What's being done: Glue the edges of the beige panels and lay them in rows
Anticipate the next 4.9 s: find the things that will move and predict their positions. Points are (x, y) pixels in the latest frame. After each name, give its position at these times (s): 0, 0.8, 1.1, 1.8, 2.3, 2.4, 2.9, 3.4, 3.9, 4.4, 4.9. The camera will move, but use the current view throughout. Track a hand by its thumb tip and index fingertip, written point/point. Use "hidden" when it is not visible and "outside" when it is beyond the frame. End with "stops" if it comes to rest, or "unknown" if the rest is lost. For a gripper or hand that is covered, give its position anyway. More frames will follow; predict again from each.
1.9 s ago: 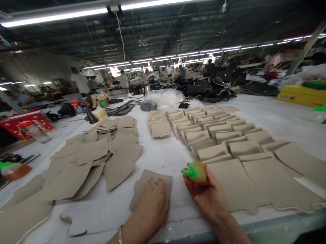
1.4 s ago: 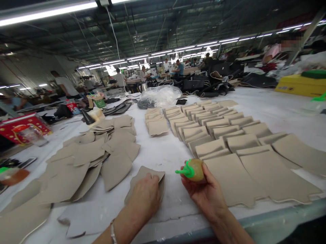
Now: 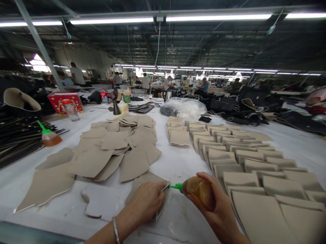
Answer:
glue bottle with green nozzle: (197, 191) (200, 192) (199, 193) (197, 208) (200, 207) (199, 211) (201, 206) (200, 211) (202, 197) (203, 192) (203, 192)
left hand: (161, 191)/(168, 187) (162, 194)/(167, 187) (163, 193)/(168, 186) (162, 196)/(166, 186) stops
right hand: (190, 192)/(198, 175) (195, 193)/(201, 177) (195, 193)/(200, 178) (196, 205)/(198, 187) (197, 210)/(200, 191) (197, 212)/(199, 191) (198, 210)/(200, 189) (198, 213)/(201, 193) (199, 199)/(203, 183) (200, 197)/(205, 180) (199, 193)/(204, 177)

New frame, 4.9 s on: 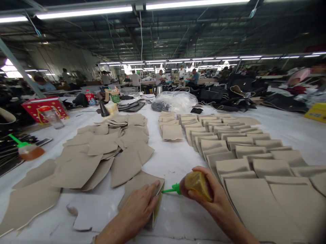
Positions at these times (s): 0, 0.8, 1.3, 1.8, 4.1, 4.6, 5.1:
glue bottle with green nozzle: (195, 186) (194, 189) (195, 190) (209, 190) hidden hidden (230, 190)
beige panel: (143, 195) (142, 196) (142, 196) (142, 197) (174, 146) stops
beige panel: (125, 167) (125, 167) (125, 167) (125, 167) (130, 164) (126, 176) (137, 191)
left hand: (156, 196)/(159, 183) (157, 195)/(159, 183) (157, 195)/(159, 182) (156, 194)/(159, 182) (166, 160)/(161, 151) (133, 187)/(137, 181) (139, 217)/(145, 198)
right hand: (191, 188)/(195, 171) (191, 192)/(195, 175) (192, 190)/(197, 175) (212, 183)/(206, 179) unknown

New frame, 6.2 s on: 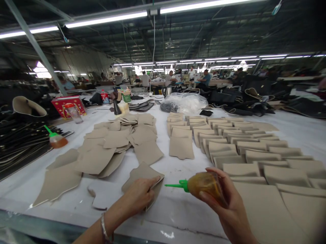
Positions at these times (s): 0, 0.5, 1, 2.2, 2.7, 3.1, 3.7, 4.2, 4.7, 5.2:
glue bottle with green nozzle: (204, 186) (186, 181) (187, 179) (190, 180) (191, 180) (189, 186) (187, 193) (189, 191) (191, 186) (190, 185)
right hand: (200, 190)/(208, 171) (180, 184)/(186, 168) (181, 183)/(187, 166) (186, 181)/(192, 168) (187, 179)/(193, 168) (186, 186)/(191, 173) (184, 195)/(188, 179) (186, 195)/(191, 177) (188, 188)/(193, 173) (186, 185)/(192, 173)

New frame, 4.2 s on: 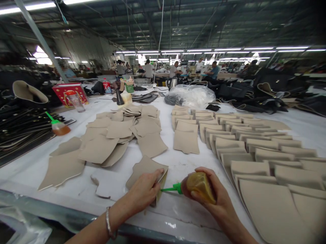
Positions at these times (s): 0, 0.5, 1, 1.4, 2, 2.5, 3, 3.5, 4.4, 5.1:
glue bottle with green nozzle: (197, 187) (199, 182) (197, 181) (196, 192) (198, 198) (197, 193) (200, 166) (207, 171) (253, 170) (253, 171)
beige panel: (147, 179) (148, 178) (148, 178) (147, 178) (148, 178) (148, 178) (148, 176) (148, 177) hidden (190, 137)
right hand: (194, 191)/(198, 173) (195, 184)/(201, 169) (194, 181)/(199, 168) (194, 194)/(198, 179) (196, 197)/(200, 182) (194, 192)/(199, 177) (194, 168)/(201, 157) (209, 165)/(200, 164) (268, 166)/(241, 157) (266, 168)/(242, 159)

